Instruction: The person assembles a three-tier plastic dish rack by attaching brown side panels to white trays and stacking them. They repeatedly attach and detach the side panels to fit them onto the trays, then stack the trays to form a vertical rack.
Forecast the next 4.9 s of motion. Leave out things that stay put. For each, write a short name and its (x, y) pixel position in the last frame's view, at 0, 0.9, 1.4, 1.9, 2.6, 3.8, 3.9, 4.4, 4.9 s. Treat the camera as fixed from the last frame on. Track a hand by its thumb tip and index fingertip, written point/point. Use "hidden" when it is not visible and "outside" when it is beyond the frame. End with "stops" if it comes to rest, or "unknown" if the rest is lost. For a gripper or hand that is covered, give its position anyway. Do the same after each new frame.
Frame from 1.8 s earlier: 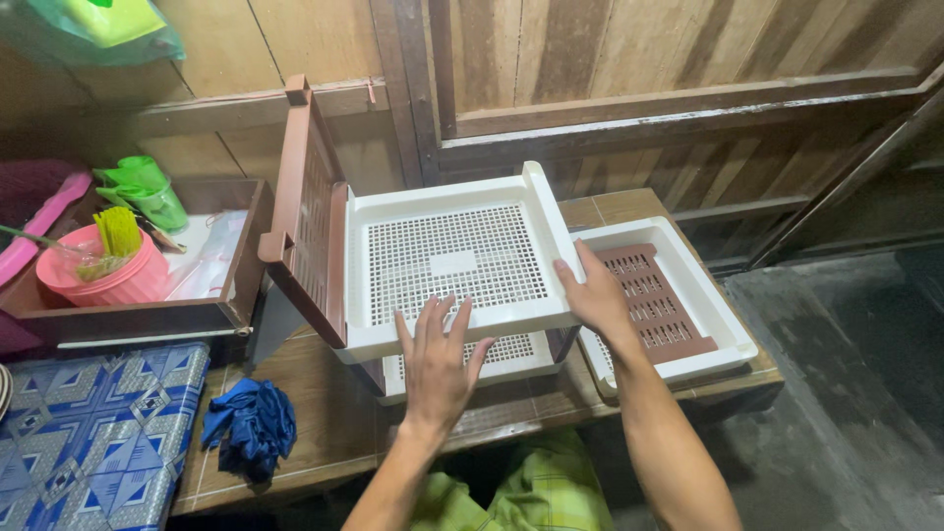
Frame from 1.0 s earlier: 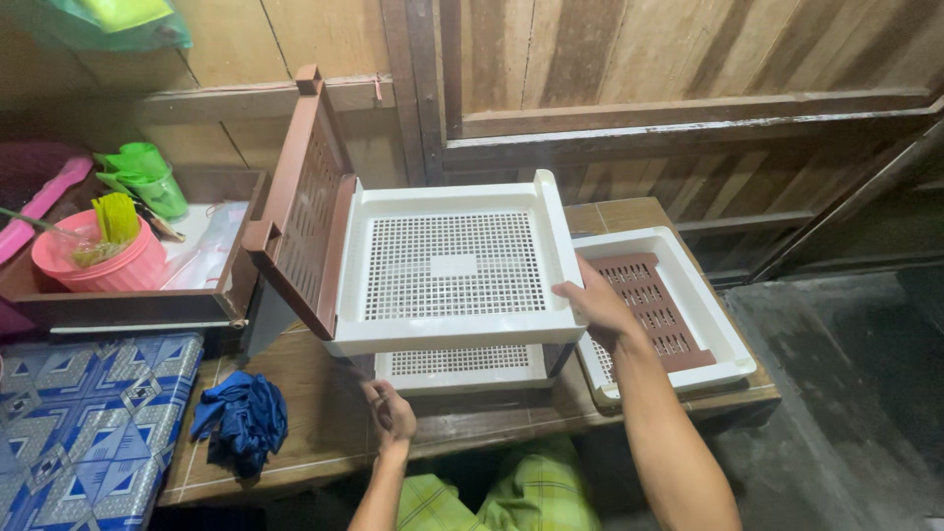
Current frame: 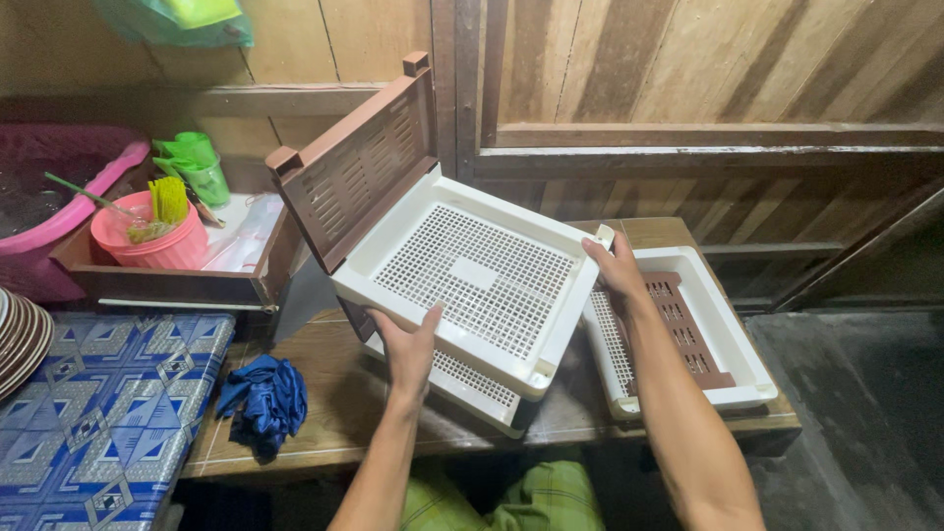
brown slotted side panel: (671, 327) (671, 327) (671, 327) (671, 327) (671, 327) (651, 324) (649, 324) (700, 282) (615, 216)
left hand: (437, 309)/(374, 294) (390, 253)/(368, 244) (365, 343)/(377, 299) (333, 334)/(372, 282) (498, 390)/(498, 328) (651, 366)/(641, 367) (657, 361)/(635, 356) (693, 358)/(668, 335) (507, 287)/(452, 237)
right hand: (586, 242)/(590, 235) (574, 315)/(599, 293) (567, 315)/(578, 293) (573, 318)/(568, 309) (624, 321)/(637, 285) (673, 347)/(709, 350) (675, 347)/(712, 348) (720, 354)/(719, 346) (699, 304)/(700, 267)

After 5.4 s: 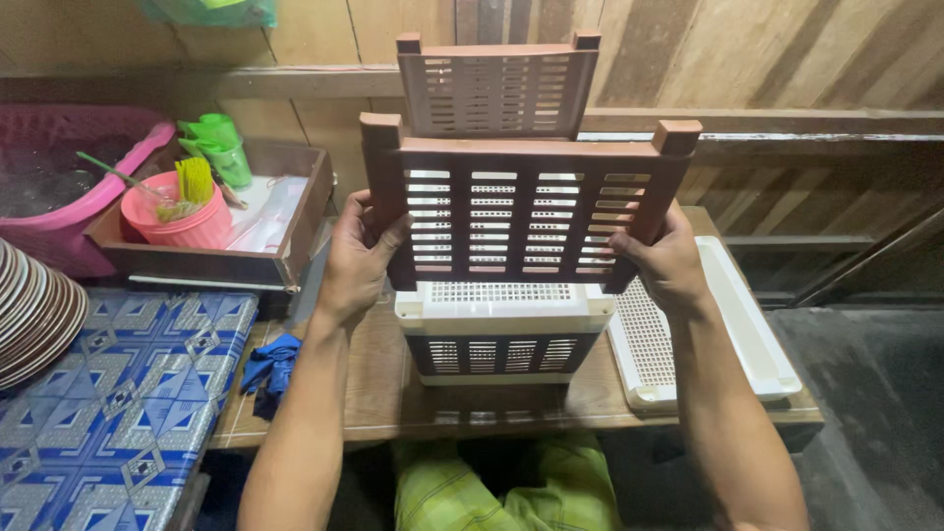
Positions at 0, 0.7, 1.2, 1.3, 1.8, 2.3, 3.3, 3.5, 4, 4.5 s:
white and brown plastic dish rack: (499, 307) (499, 307) (499, 307) (499, 307) (499, 307) (497, 318) (495, 305) (486, 293) (509, 264) (504, 259)
brown slotted side panel: (519, 215) (515, 250) (511, 252) (511, 255) (511, 263) (514, 264) (482, 263) (449, 263) (447, 261) (420, 262)
left hand: (409, 221)/(398, 194) (407, 267)/(396, 240) (405, 273)/(395, 245) (408, 272)/(398, 244) (410, 283)/(398, 255) (393, 301)/(417, 282) (391, 309)/(373, 291) (355, 283)/(369, 264) (567, 385)/(480, 351) (524, 371)/(516, 364)
right hand: (614, 238)/(626, 199) (599, 272)/(609, 245) (600, 275)/(609, 248) (596, 274)/(605, 251) (599, 285)/(605, 257) (618, 298)/(586, 288) (581, 255)/(568, 251) (553, 282)/(571, 258) (636, 202)/(659, 196) (621, 202)/(633, 192)

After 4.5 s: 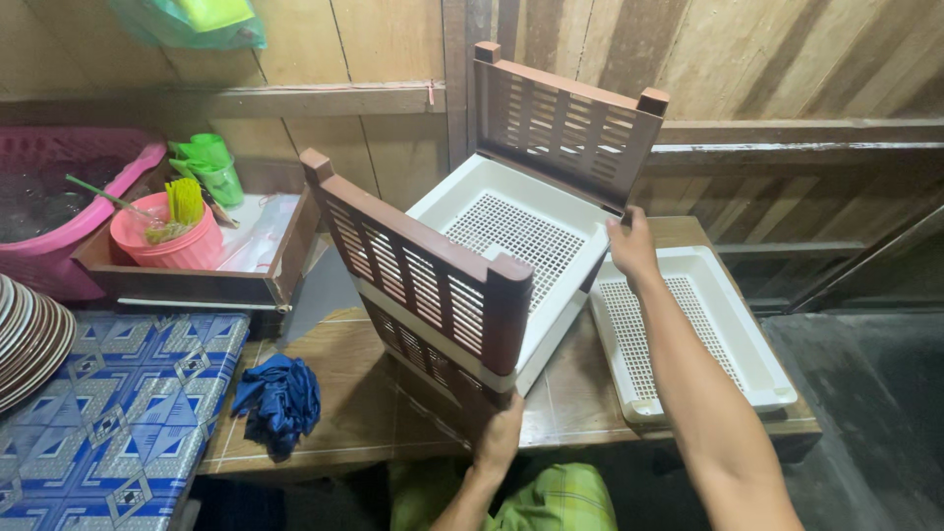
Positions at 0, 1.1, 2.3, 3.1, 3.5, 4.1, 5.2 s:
brown slotted side panel: (410, 283) (366, 216) (371, 203) stops
left hand: (518, 391)/(509, 384) (415, 357)/(406, 374) (389, 296)/(374, 278) (487, 317)/(441, 296) (662, 123)/(626, 86) (649, 105)/(621, 98) (458, 310)/(385, 302)
right hand: (610, 219)/(623, 208) (601, 300)/(611, 289) (600, 288)/(622, 276) (611, 273)/(619, 269) (617, 274)/(670, 236) (699, 229)/(721, 170) (707, 249)/(722, 193)

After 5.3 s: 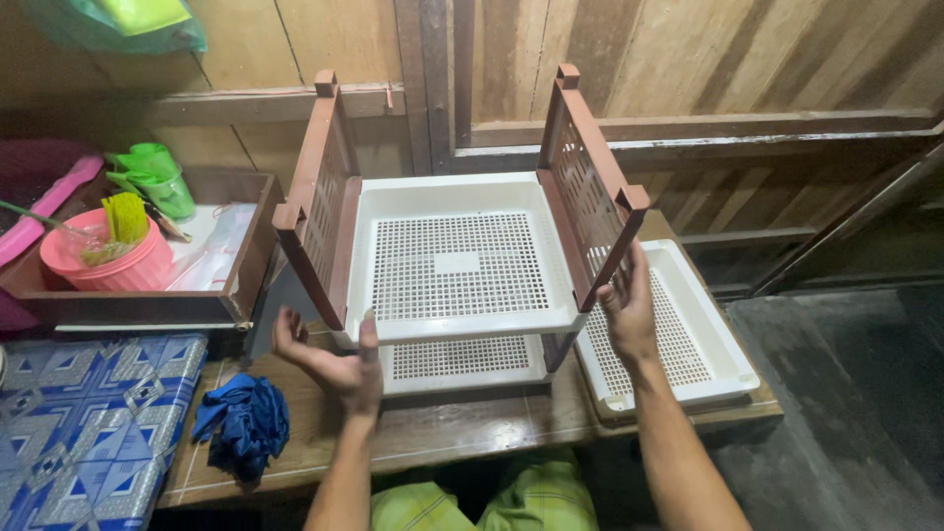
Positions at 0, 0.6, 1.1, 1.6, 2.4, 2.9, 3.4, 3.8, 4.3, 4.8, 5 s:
brown slotted side panel: (320, 209) (328, 219) (314, 294) stops
white perforated plastic tray: (656, 329) (656, 329) (656, 329) (646, 323) (688, 302) (771, 250) (690, 133) (501, 81) (437, 118) (440, 138) (444, 143)
left hand: (370, 324)/(291, 314) (364, 318)/(351, 301) (404, 372)/(368, 361) (636, 372)/(601, 343) (654, 359)/(628, 318) (750, 346)/(696, 272) (496, 88)/(508, 10) outside/(280, 33) (277, 141)/(289, 106) (301, 157)/(310, 123) (271, 148)/(309, 139)
right hand: (603, 288)/(631, 231) (572, 283)/(573, 266) (594, 318)/(615, 279) (661, 365)/(722, 378) (695, 373)/(711, 365) (751, 364)/(738, 343) (832, 271)/(817, 220) (705, 114)/(687, 62) (613, 96)/(594, 60) (601, 119)/(587, 88) (605, 122)/(590, 95)

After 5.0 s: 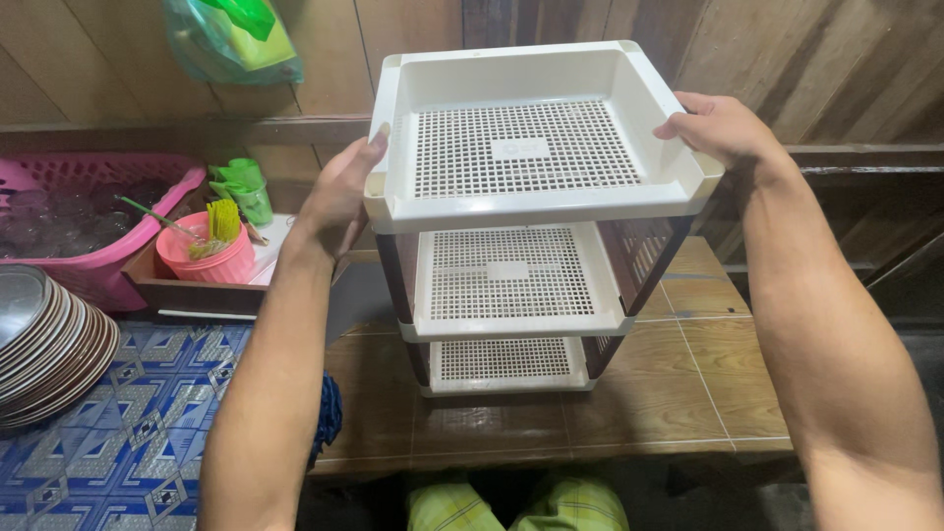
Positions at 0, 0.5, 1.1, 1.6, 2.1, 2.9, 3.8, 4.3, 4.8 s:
brown slotted side panel: (398, 274) (398, 274) (398, 274) (398, 274) (398, 274) (398, 274) (394, 272) (390, 259) (395, 229)
left hand: (380, 144)/(404, 140) (404, 254)/(397, 221) (606, 259)/(586, 213) (598, 235)/(560, 176) (372, 215)/(346, 166) (422, 79)/(386, 51) (427, 304)/(407, 264) (402, 286)/(393, 271) (433, 279)/(380, 268)
right hand: (665, 134)/(651, 110) (658, 141)/(643, 124) (658, 148)/(641, 134) (671, 116)/(653, 131) (688, 236)/(729, 165) (628, 63)/(630, 53) (707, 271)/(653, 230) (619, 298)/(628, 276) (698, 286)/(695, 247)

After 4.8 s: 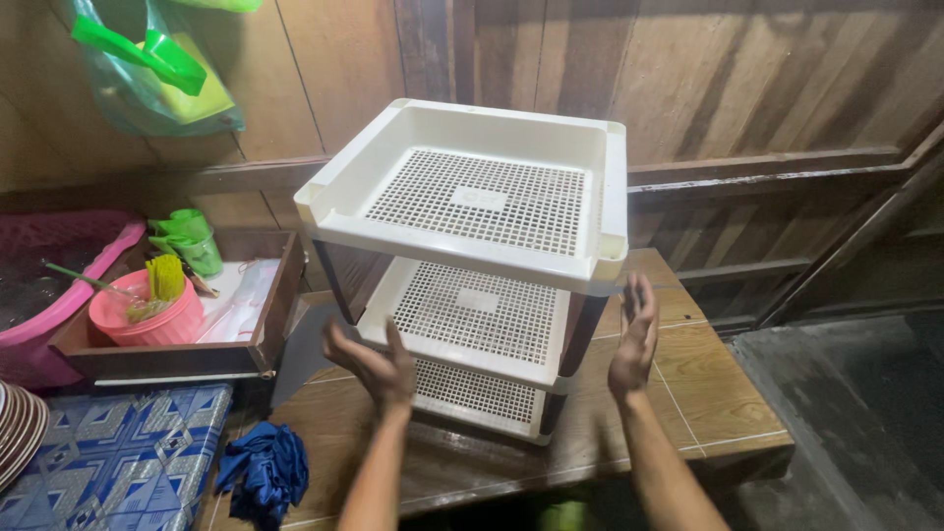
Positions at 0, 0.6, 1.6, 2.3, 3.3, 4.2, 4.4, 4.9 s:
white and brown plastic dish rack: (476, 314) (481, 313) (480, 342) (485, 346) (459, 328) (460, 323) stops
brown slotted side panel: (350, 277) (357, 272) (353, 239) hidden hidden hidden hidden (605, 220)
left hand: (393, 325)/(336, 318) (592, 350)/(579, 327) (477, 409)/(467, 383) (390, 381)/(418, 356) (331, 343)/(372, 325) (341, 312)/(348, 301) (371, 349)/(332, 340) (537, 386)/(455, 374)
right hand: (647, 312)/(642, 274) (612, 201)/(596, 196) (622, 285)/(596, 280) (581, 318)/(569, 305) (542, 364)/(543, 336) (510, 405)/(522, 366) (589, 367)/(598, 339) (581, 246)/(587, 233)

